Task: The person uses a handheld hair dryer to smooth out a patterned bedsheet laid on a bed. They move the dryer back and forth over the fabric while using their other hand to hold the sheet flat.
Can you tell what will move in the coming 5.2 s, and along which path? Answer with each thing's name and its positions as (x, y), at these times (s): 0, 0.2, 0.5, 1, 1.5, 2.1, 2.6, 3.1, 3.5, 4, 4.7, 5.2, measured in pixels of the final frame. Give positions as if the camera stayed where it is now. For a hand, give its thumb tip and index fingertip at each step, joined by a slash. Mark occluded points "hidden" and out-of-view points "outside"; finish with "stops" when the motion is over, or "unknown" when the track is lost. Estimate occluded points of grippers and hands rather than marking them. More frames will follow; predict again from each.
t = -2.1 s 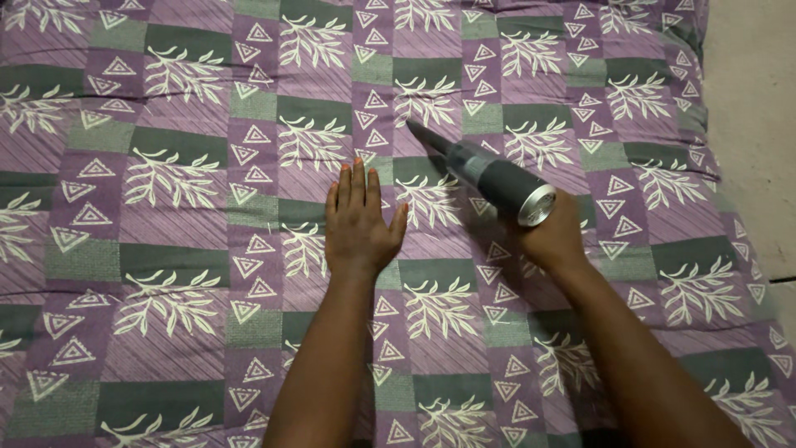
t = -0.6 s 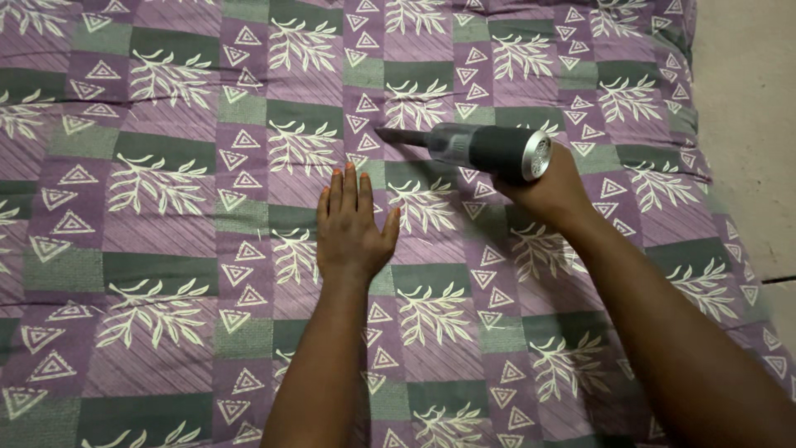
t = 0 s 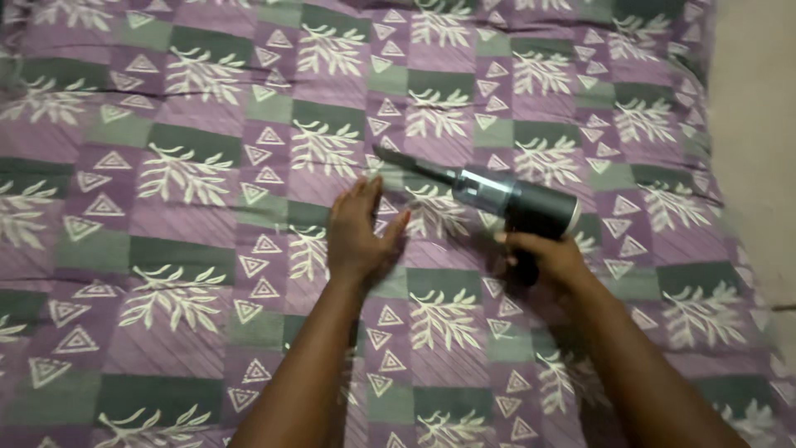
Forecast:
black and silver handheld vacuum with narrow nozzle: (510, 200) (491, 207) (500, 218) (505, 220) (500, 221) (507, 218) (499, 213) (520, 186) (508, 191) (506, 209) (487, 195) (499, 179)
left hand: (404, 212)/(374, 179) (394, 181)/(389, 173) (410, 171)/(405, 166) (384, 152)/(391, 169) (352, 146)/(369, 160) (318, 151)/(316, 143) (373, 187)/(356, 163) (387, 199)/(364, 171) (392, 199)/(368, 169) (399, 207)/(365, 172) (416, 216)/(374, 183) (415, 217)/(375, 185)
right hand: (501, 240)/(510, 228) (481, 246)/(490, 238) (486, 252)/(490, 252) (490, 254)/(489, 254) (486, 255)/(486, 254) (490, 253)/(491, 250) (482, 245)/(489, 242) (525, 229)/(533, 202) (521, 231)/(532, 196) (524, 246)/(523, 212) (497, 236)/(503, 205) (503, 218)/(514, 192)

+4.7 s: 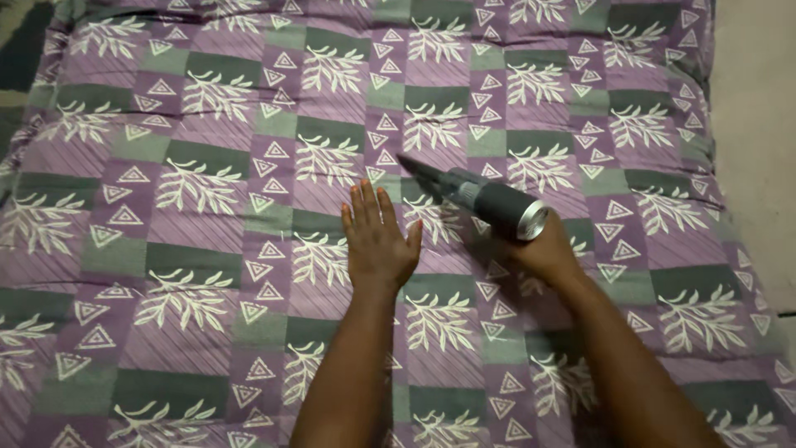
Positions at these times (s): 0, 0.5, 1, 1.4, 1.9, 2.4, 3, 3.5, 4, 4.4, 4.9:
black and silver handheld vacuum with narrow nozzle: (486, 200) (497, 185) (519, 209) (513, 201) (501, 189) (521, 185) (517, 200) (515, 211) (525, 191) (530, 184) (546, 195)
left hand: (417, 221)/(377, 189) (416, 222)/(378, 191) (417, 223)/(379, 193) (416, 223)/(379, 192) (416, 222)/(377, 191) (416, 223)/(378, 192) (417, 223)/(380, 192) (417, 222)/(380, 191) (417, 222)/(380, 192) (416, 222)/(379, 192) (432, 232)/(399, 193)
right hand: (495, 240)/(502, 210) (502, 222)/(512, 198) (535, 244)/(538, 215) (524, 241)/(529, 208) (506, 230)/(519, 201) (524, 225)/(534, 198) (532, 238)/(534, 206) (535, 248)/(533, 211) (534, 233)/(540, 205) (537, 222)/(546, 196) (558, 233)/(561, 205)

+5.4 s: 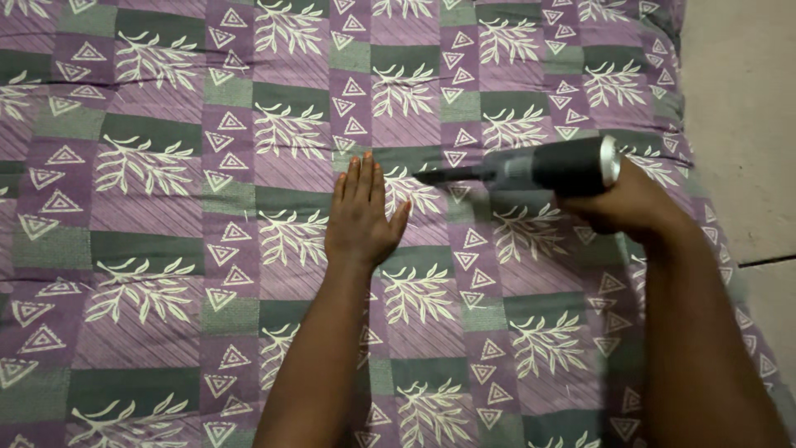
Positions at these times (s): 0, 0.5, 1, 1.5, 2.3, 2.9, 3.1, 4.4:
black and silver handheld vacuum with narrow nozzle: (539, 167) (528, 146) (516, 138) (527, 153) (493, 142) (497, 142) (483, 151) (447, 174)
left hand: (407, 201)/(375, 164) (405, 200)/(375, 163) (402, 200)/(372, 163) (403, 200)/(374, 163) (402, 200)/(373, 164) (403, 199)/(374, 163) (404, 201)/(373, 164) (397, 216)/(364, 176)
right hand: (559, 207)/(560, 179) (543, 192)/(551, 159) (526, 175)/(542, 150) (546, 190)/(553, 163) (504, 181)/(517, 153) (502, 179)/(516, 148) (494, 194)/(498, 168) (464, 217)/(473, 200)

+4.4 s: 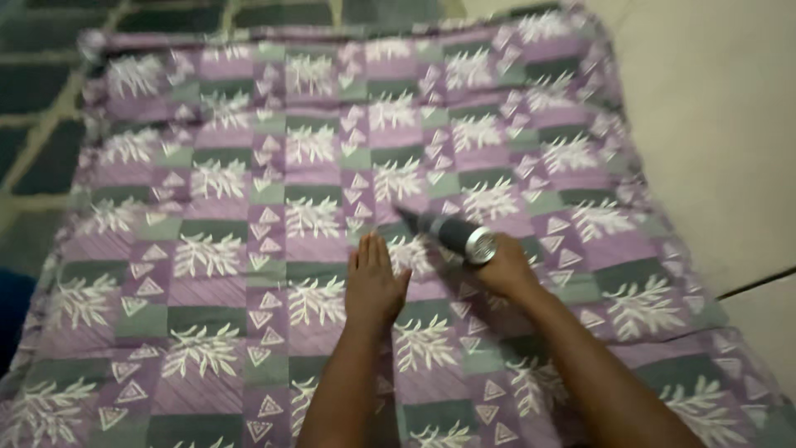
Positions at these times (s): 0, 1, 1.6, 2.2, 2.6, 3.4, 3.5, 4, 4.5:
black and silver handheld vacuum with narrow nozzle: (449, 230) (416, 197) (356, 234) (346, 219) (355, 222) (374, 241) (368, 245) (356, 243) (328, 239)
left hand: (409, 271)/(377, 238) (418, 243)/(423, 213) (377, 272)/(344, 214) (356, 253)/(350, 237) (356, 255)/(346, 238) (370, 274)/(361, 247) (364, 277)/(358, 251) (352, 274)/(344, 250) (323, 272)/(313, 251)
right hand: (468, 267)/(475, 251) (409, 239)/(430, 215) (417, 281)/(417, 250) (489, 274)/(499, 239) (490, 274)/(500, 239) (492, 273)/(500, 240) stops

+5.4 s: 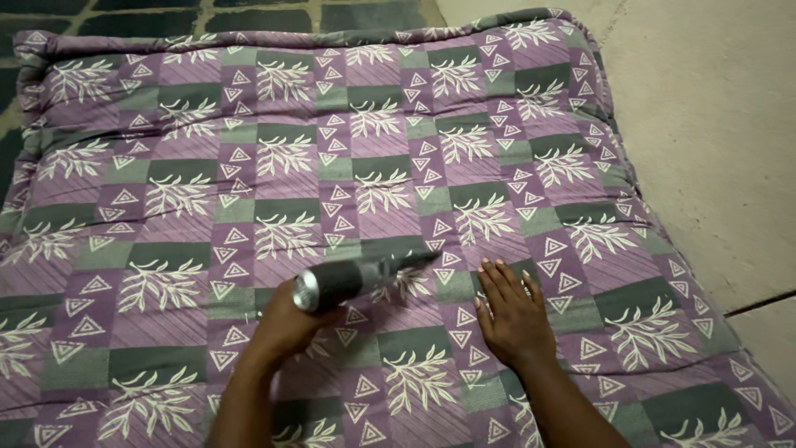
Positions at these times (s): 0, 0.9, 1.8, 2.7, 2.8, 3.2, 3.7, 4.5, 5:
black and silver handheld vacuum with narrow nozzle: (352, 277) (362, 266) (361, 226) (354, 231) (344, 238) (369, 228) (359, 248) (385, 242) (358, 244)
left hand: (342, 312)/(338, 274) (356, 301)/(343, 275) (359, 258)/(338, 239) (356, 264)/(337, 235) (339, 277)/(329, 251) (378, 256)/(351, 224) (349, 282)/(343, 257) (380, 276)/(367, 250) (352, 282)/(344, 255)

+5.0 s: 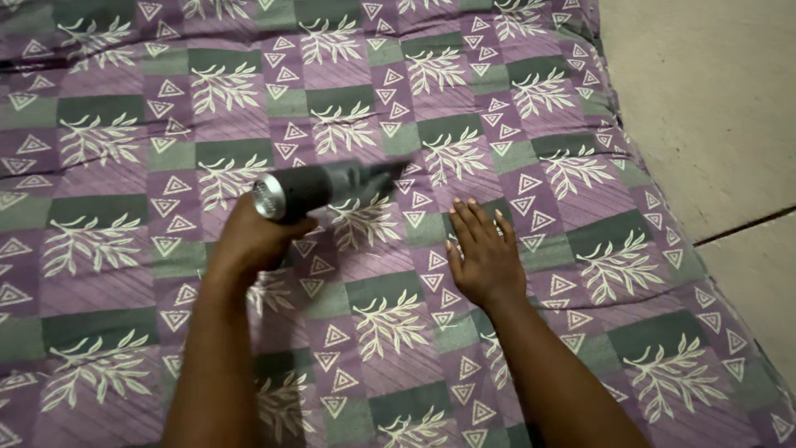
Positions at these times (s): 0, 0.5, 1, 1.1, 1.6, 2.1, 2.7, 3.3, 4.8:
black and silver handheld vacuum with narrow nozzle: (317, 187) (325, 165) (337, 165) (341, 169) (337, 169) (340, 198) (317, 175) (350, 193) (356, 201)
left hand: (313, 228)/(304, 199) (329, 207)/(304, 171) (350, 199)/(315, 163) (360, 199)/(322, 159) (346, 209)/(322, 170) (331, 233)/(325, 201) (314, 219)/(299, 182) (341, 235)/(333, 206) (345, 238)/(330, 206)
right hand: (450, 244)/(453, 211) (452, 244)/(455, 210) (452, 243)/(455, 211) (452, 244)/(455, 211) (452, 244)/(455, 211) (451, 244)/(454, 210) (451, 244)/(454, 211) (451, 247)/(456, 204) (493, 221)/(507, 176)

